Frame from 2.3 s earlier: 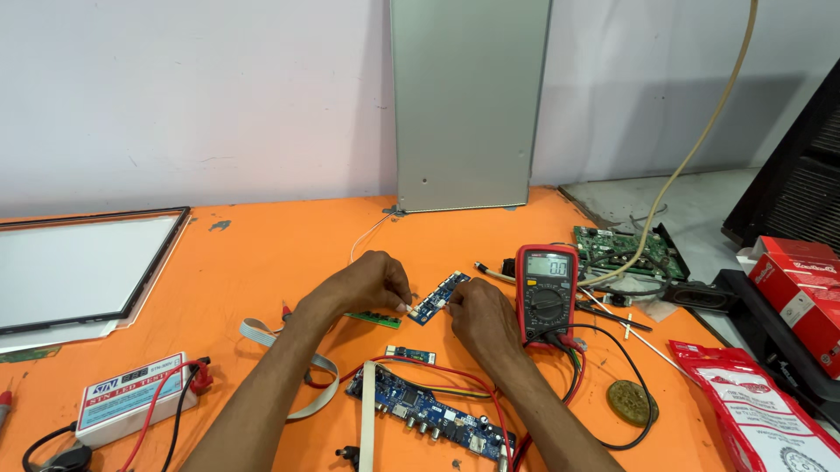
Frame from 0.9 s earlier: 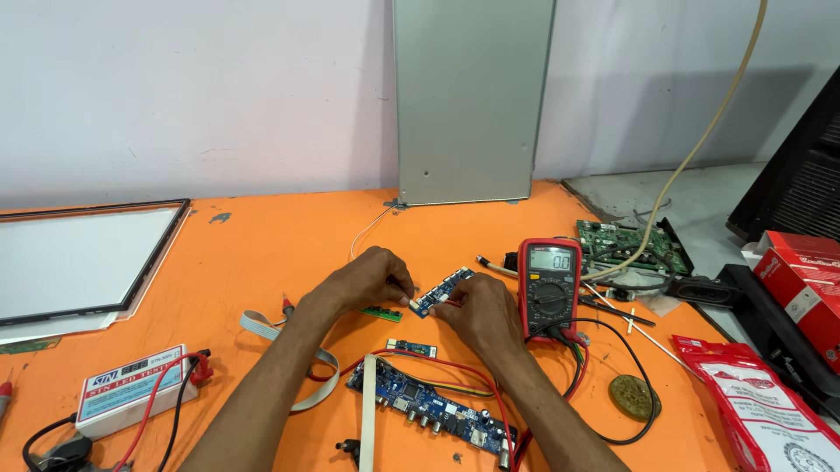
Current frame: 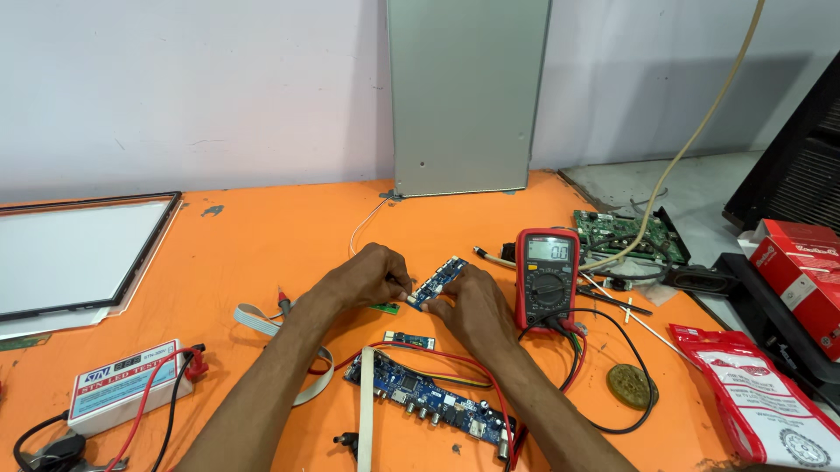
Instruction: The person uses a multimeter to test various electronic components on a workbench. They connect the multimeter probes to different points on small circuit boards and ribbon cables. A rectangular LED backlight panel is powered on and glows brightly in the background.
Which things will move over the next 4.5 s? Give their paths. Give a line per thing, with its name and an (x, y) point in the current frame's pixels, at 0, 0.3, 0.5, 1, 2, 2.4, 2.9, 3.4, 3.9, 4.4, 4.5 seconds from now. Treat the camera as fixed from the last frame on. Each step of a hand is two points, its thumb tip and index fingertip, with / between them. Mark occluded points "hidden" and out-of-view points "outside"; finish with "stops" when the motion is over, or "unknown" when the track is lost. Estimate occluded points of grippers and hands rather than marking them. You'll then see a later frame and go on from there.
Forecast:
small blue LED driver board: (436, 283) (434, 288) (428, 293) (438, 319) stops
thin white backlight wire: (358, 229) (353, 236) (342, 285) stops
long blue TV controller board: (430, 400) (430, 400) (430, 400) (430, 400) (430, 400) (430, 400) (430, 410) (433, 423) (423, 395) stops
black power plug with cord: (348, 441) (348, 441) (348, 441) (348, 441) (348, 441) (348, 441) (348, 441) (348, 441) (365, 456) (388, 471) (364, 468)
white ribbon cable: (322, 371) (322, 371) (322, 371) (322, 371) (322, 371) (322, 371) (311, 404) (188, 464) outside stops
left hand: (403, 300)/(405, 292) (397, 290)/(405, 283) (377, 230)/(401, 195) (324, 297)/(328, 237) (308, 317)/(312, 282) (354, 440)/(333, 425) outside outside outside/(346, 462) outside/(390, 471) (367, 462)/(358, 453)
right hand: (426, 307)/(442, 298) (427, 312)/(435, 304) (435, 298)/(447, 295) (479, 233)/(482, 220) outside outside outside/(465, 420) outside/(452, 425) (425, 458)/(434, 399) (453, 446)/(429, 367) (458, 445)/(430, 370)

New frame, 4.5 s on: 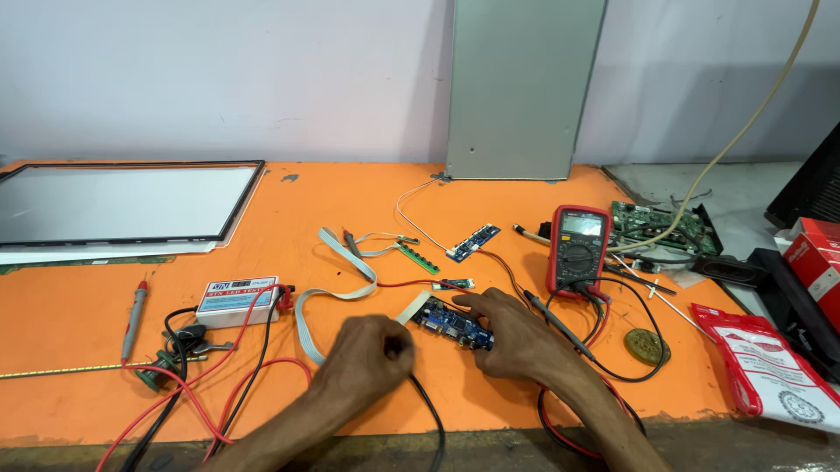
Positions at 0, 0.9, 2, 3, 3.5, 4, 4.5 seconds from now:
long blue TV controller board: (458, 326) (455, 325) (458, 324) (453, 326) (455, 326) (449, 324) (466, 343)
black power plug with cord: (407, 367) (403, 339) (411, 331) stops
left hand: (412, 353)/(405, 349) (405, 331)/(402, 328) (408, 324)/(404, 320) (398, 332)/(413, 310) (398, 330)/(413, 308) (393, 312)/(397, 306) (359, 305)/(362, 296)
right hand: (483, 354)/(463, 300) (486, 357)/(467, 309) (470, 357)/(471, 307) (470, 360)/(467, 313) (469, 356)/(463, 311) (463, 347)/(464, 302) (474, 279)/(482, 259)

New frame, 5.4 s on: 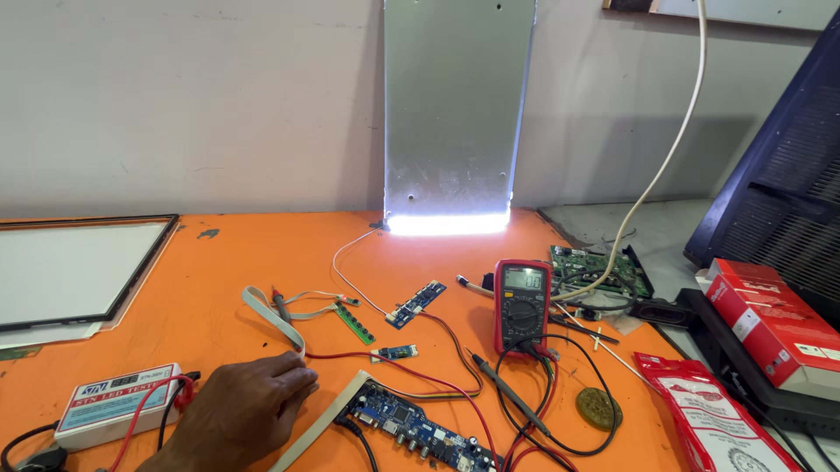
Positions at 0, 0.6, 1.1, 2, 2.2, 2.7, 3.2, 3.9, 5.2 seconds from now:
multimeter probe with black lead: (504, 387) (504, 387) (501, 387) (582, 355) (578, 347) (494, 292) (454, 253) (421, 265) (436, 321)
multimeter probe with red lead: (283, 311) (283, 311) (283, 311) (283, 311) (283, 318) (276, 310) (316, 280) (394, 266) (365, 312)
left hand: (302, 398)/(309, 382) (309, 398)/(310, 384) (314, 418)/(320, 399) (321, 347)/(331, 333) (294, 375)/(310, 364) (293, 368)/(302, 349) (304, 295)/(315, 279) (417, 307)/(399, 273) (376, 329)/(375, 312)
right hand: (427, 375)/(433, 349) (560, 402)/(566, 371) (527, 410)/(532, 383) (620, 368)/(586, 350) (601, 386)/(582, 348) (511, 299)/(504, 294) (452, 277)/(445, 265) (411, 316)/(413, 294) (431, 320)/(428, 313)

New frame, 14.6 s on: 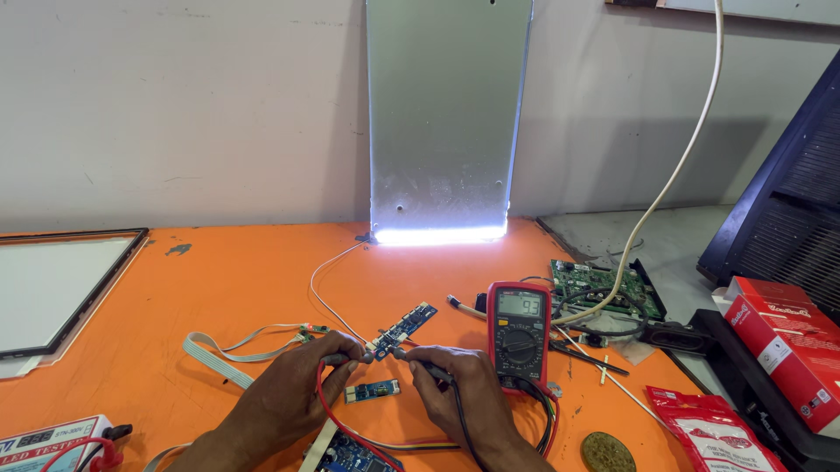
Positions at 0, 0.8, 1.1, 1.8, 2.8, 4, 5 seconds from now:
multimeter probe with black lead: (427, 367) (440, 382) (442, 389) (458, 389) (454, 404) (461, 403) (466, 399)
multimeter probe with red lead: (341, 358) (331, 352) (275, 374) (277, 462) (282, 470) stops
green button strip board: (306, 338) (306, 338) (306, 338) (306, 338) (332, 385) (336, 391) (339, 383)
left hand: (357, 370)/(357, 353) (339, 354)/(336, 347) (291, 382)/(290, 377) (270, 465)/(279, 452) (286, 360)/(294, 338) (283, 386)/(316, 367) (291, 381)/(305, 369)
right hand: (413, 365)/(409, 355) (428, 371)/(426, 377) (428, 381)/(428, 387) (445, 383)/(451, 382) (438, 397)/(441, 397) (448, 400)/(447, 394) (453, 397)/(450, 392)

